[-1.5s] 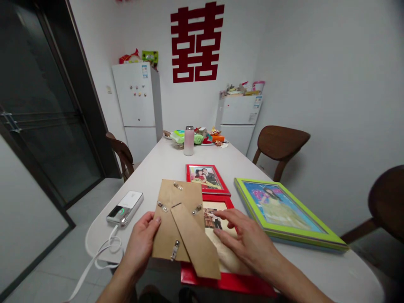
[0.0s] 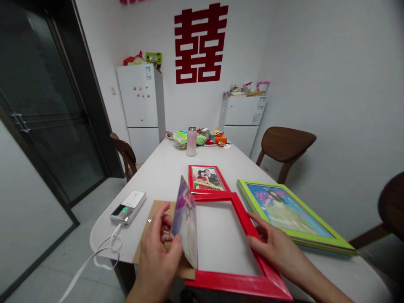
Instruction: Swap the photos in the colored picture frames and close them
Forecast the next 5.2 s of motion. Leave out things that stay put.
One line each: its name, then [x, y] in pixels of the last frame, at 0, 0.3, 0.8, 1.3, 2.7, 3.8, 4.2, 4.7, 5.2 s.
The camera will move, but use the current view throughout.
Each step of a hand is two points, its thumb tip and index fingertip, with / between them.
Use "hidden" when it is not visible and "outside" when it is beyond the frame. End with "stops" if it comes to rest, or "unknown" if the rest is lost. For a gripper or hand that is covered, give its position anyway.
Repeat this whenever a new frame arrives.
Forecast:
red picture frame: [225, 238] [222, 240] [221, 235] [221, 235] [221, 235] [221, 235] [218, 228] [217, 232] [218, 234]
brown backing board with stand: [161, 234] [161, 234] [161, 234] [161, 234] [164, 234] [223, 228] [215, 226] [216, 230] [217, 233]
purple wedding photo: [186, 221] [181, 232] [185, 231] [190, 207] [219, 236] hidden hidden hidden hidden
left hand: [178, 232]/[171, 206] [161, 243]/[158, 223] [174, 253]/[174, 229] [185, 224]/[185, 205] [172, 279]/[174, 235] [224, 264]/[214, 237] [212, 264]/[209, 235] [214, 289]/[212, 245] [219, 295]/[211, 239]
right hand: [248, 232]/[245, 210] [248, 238]/[241, 224] [217, 229]/[214, 214] [207, 207]/[202, 198] [221, 219]/[222, 209] [251, 264]/[242, 237] [244, 262]/[236, 238] [238, 236]/[230, 225] [213, 214]/[210, 205]

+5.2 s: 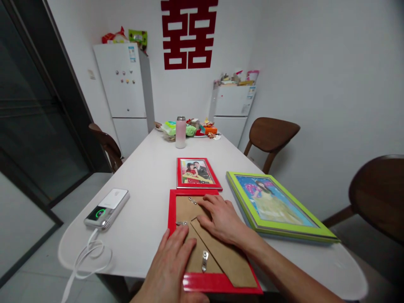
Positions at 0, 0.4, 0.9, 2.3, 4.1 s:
red picture frame: [205, 234] [205, 234] [205, 233] [203, 235] [237, 211]
left hand: outside/[197, 242] [204, 299]/[195, 260] [201, 295]/[192, 271] outside/[191, 273] [249, 250]/[220, 214]
right hand: [200, 213]/[197, 202] [221, 217]/[215, 215] [216, 222]/[212, 224] [181, 219]/[180, 222] [265, 213]/[249, 196]

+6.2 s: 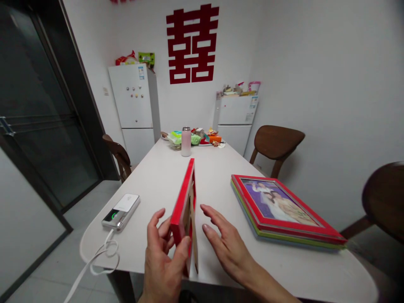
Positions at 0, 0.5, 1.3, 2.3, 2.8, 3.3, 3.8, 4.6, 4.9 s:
red picture frame: [186, 210] [193, 226] [198, 230] [200, 226] [205, 226] [204, 225] [211, 229] stops
brown backing board with stand: [191, 219] [191, 224] [196, 228] [198, 224] [202, 224] [201, 223] [180, 223] [155, 225] [154, 224]
photo of couple in red dress and dark suit: hidden hidden hidden hidden hidden hidden [211, 210] [211, 210] [210, 224]
left hand: [184, 234]/[167, 213] [174, 256]/[167, 232] [190, 275]/[187, 260] [196, 273]/[196, 251] [200, 272]/[199, 255] [202, 269]/[199, 242] [167, 219]/[162, 205] [140, 223]/[141, 212] [144, 224]/[142, 210]
right hand: [205, 225]/[201, 206] [202, 249]/[198, 228] [213, 217]/[208, 216] [183, 213]/[184, 218] [197, 200]/[196, 199] [212, 235]/[207, 219] [203, 226]/[199, 212] [231, 218]/[229, 197] [230, 215]/[231, 197]

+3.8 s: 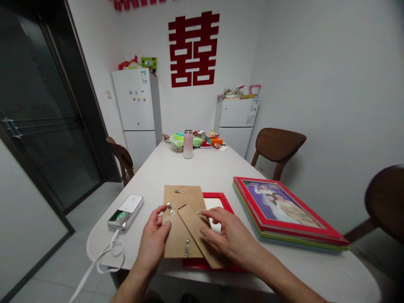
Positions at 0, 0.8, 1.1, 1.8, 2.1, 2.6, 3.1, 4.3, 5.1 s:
red picture frame: [215, 229] [214, 227] [215, 227] [218, 222] [214, 228] [212, 232] stops
brown backing board with stand: [186, 222] [160, 225] [159, 224] [158, 223] [158, 223] [158, 223] [158, 223] [158, 223] [155, 215]
photo of couple in red dress and dark suit: [215, 210] [215, 210] [214, 224] [208, 213] [177, 216] [175, 226] [178, 215] [211, 228] [213, 229]
left hand: [172, 219]/[167, 206] [145, 224]/[145, 213] [149, 224]/[147, 211] [232, 245]/[223, 206] [167, 221]/[161, 200] [153, 239]/[155, 224] [182, 244]/[187, 216] [197, 255]/[197, 228] [148, 245]/[149, 221]
right hand: [208, 226]/[203, 213] [234, 219]/[232, 199] [234, 215]/[234, 199] [226, 206]/[230, 187] [233, 217]/[230, 200] [225, 224]/[221, 211] [189, 207]/[185, 201] [222, 213]/[223, 213] [169, 232]/[168, 209]

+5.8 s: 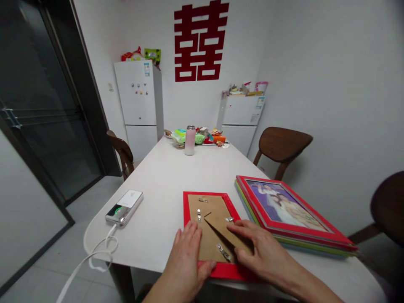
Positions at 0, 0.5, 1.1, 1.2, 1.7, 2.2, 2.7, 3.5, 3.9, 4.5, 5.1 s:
red picture frame: [215, 230] [210, 228] [211, 229] [211, 230] [208, 228] [207, 228] [208, 229] [210, 230] [213, 207] [298, 192] [291, 202]
brown backing board with stand: [213, 227] [209, 226] [210, 227] [210, 228] [205, 224] [203, 225] [203, 226] [207, 227] [218, 202] hidden hidden
photo of couple in red dress and dark suit: hidden hidden hidden hidden hidden hidden hidden hidden hidden [298, 191] [290, 200]
left hand: [209, 262]/[203, 229] [221, 287]/[209, 240] [216, 285]/[207, 246] [213, 283]/[206, 250] [204, 284]/[199, 261] [202, 283]/[197, 260] [203, 283]/[198, 260] [207, 287]/[203, 254] [207, 243]/[194, 241] [291, 204]/[263, 184] [277, 214]/[267, 200]
right hand: [240, 248]/[225, 227] [229, 246]/[221, 231] [233, 227]/[225, 224] [232, 232]/[223, 226] [208, 251]/[203, 255] [211, 242]/[199, 242] [191, 218]/[192, 229] [200, 195]/[200, 197] [234, 198]/[221, 199] [306, 185]/[296, 180] [308, 202]/[300, 207]

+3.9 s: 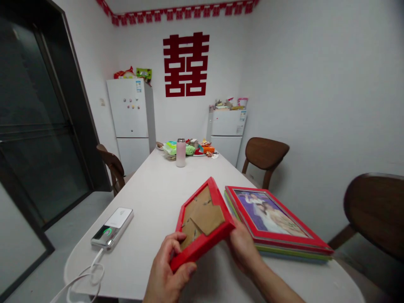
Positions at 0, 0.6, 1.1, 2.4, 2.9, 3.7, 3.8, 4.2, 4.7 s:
red picture frame: [271, 214] [271, 214] [271, 214] [245, 229] [194, 205] stops
red picture frame: [202, 221] [276, 202] [273, 211] [236, 202] [194, 186] [192, 190] [192, 190] [190, 187] [194, 200]
photo of couple in red dress and dark suit: hidden [276, 201] [273, 209] [236, 201] [194, 185] [194, 188] [194, 188] [190, 186] [195, 199]
lime green picture frames: [275, 251] [275, 251] [275, 251] [247, 236] [194, 211] [198, 214] stops
left hand: [195, 261]/[183, 260] [268, 215]/[245, 196] [261, 225]/[252, 210] [227, 219]/[220, 206] [180, 191]/[180, 189] [211, 173]/[195, 156] [191, 160]/[199, 169] [181, 173]/[193, 195] [191, 208]/[194, 205]
right hand: [221, 211]/[210, 212] [283, 195]/[276, 190] [288, 210]/[283, 215] [266, 214]/[255, 206] [210, 194]/[205, 190] [218, 172]/[213, 157] [222, 164]/[212, 175] [192, 178]/[197, 192] [196, 218]/[193, 208]

